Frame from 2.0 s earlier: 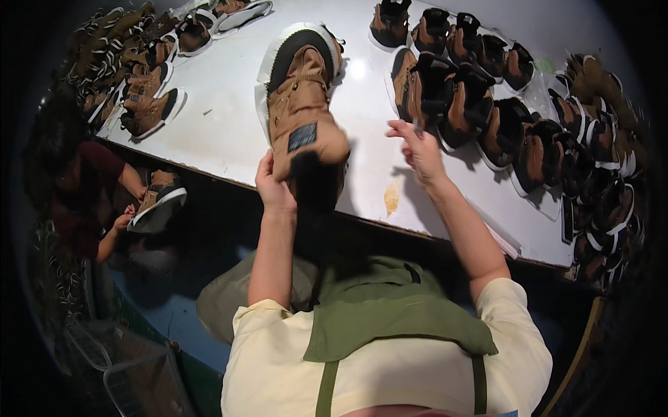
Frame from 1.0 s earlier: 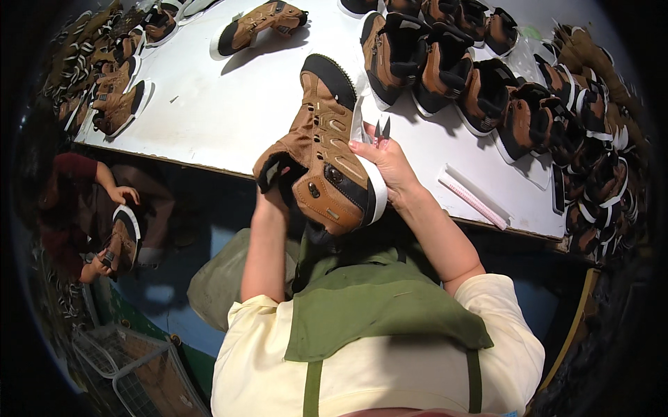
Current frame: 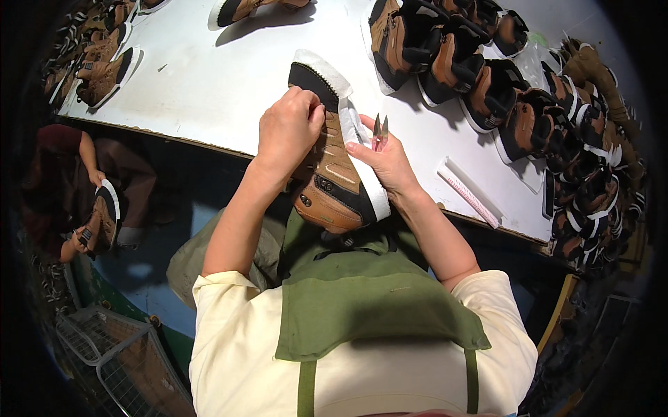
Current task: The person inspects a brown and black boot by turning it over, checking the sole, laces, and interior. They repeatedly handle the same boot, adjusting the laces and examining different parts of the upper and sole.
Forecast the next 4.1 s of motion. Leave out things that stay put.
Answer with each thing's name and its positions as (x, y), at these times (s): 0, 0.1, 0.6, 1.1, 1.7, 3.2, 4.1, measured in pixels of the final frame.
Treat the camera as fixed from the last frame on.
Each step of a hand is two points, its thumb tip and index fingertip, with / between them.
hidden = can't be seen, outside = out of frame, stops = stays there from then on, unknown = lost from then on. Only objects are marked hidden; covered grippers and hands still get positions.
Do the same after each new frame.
small metal thread snips: (380, 133) (379, 133) (353, 111) (363, 88) (352, 83) (355, 84) (353, 92)
left hand: (319, 108)/(311, 106) (316, 108)/(309, 106) (294, 130)/(287, 128) (328, 119)/(323, 105) (326, 108)/(322, 103) (334, 115)/(322, 102) (334, 110)/(327, 99)
right hand: (347, 146)/(353, 121) (346, 146)/(353, 121) (328, 127)/(350, 100) (347, 101)/(348, 109) (337, 98)/(338, 103) (340, 99)/(339, 102) (347, 104)/(350, 101)

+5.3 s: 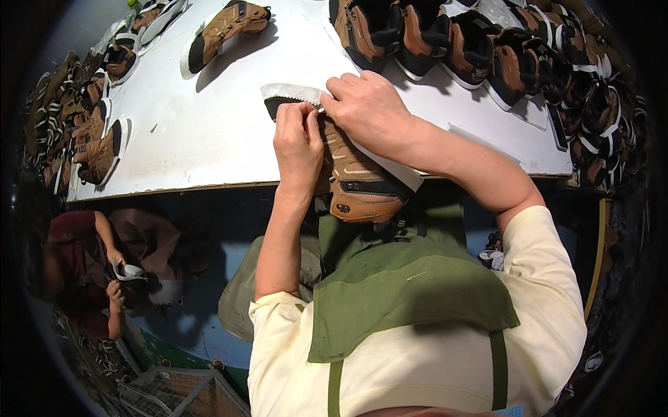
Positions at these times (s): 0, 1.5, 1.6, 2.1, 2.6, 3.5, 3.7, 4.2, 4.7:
brown and black boot: (351, 161) (353, 136) (355, 136) (361, 141) (367, 146) (395, 144) stops
small metal thread snips: hidden (371, 77) (376, 76) (386, 76) (405, 79) (427, 94) (419, 95) (416, 93) (412, 90)
left hand: (313, 113)/(309, 112) (304, 257)/(300, 251) (291, 232)/(286, 233) (268, 144)/(258, 124) (283, 74)/(287, 86) (321, 95)/(338, 105) (328, 102)/(347, 109) (319, 96)/(336, 104) (317, 101)/(333, 103)
right hand: (339, 112)/(337, 106) (358, 87)/(356, 94) (364, 87)/(362, 94) (372, 89)/(369, 97) (390, 91)/(384, 95) (411, 95)/(397, 99) (405, 94)/(383, 105) unknown

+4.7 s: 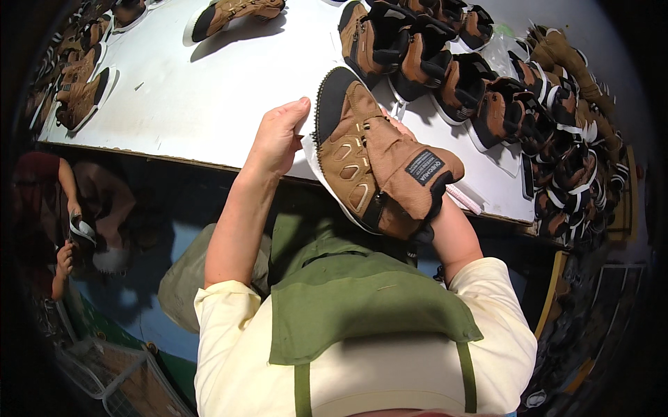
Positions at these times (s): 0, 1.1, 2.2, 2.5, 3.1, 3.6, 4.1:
brown and black boot: (373, 156) (313, 139) (376, 90) (412, 94) (387, 101) (352, 97) (352, 91)
small metal thread snips: (398, 112) (376, 106) (439, 111) (462, 122) (457, 106) (409, 106) hidden
left hand: (306, 99)/(320, 105) (299, 94)/(317, 98) (313, 147)/(322, 134) (361, 149)/(372, 137) (331, 102)/(358, 98) (307, 95)/(336, 88) (305, 101)/(327, 92)
right hand: (393, 106)/(363, 113) (348, 110)/(342, 120) (420, 101)/(398, 107) (440, 108)/(421, 107) (436, 94)/(418, 110) (386, 123)/(393, 118) (398, 119)/(401, 131)

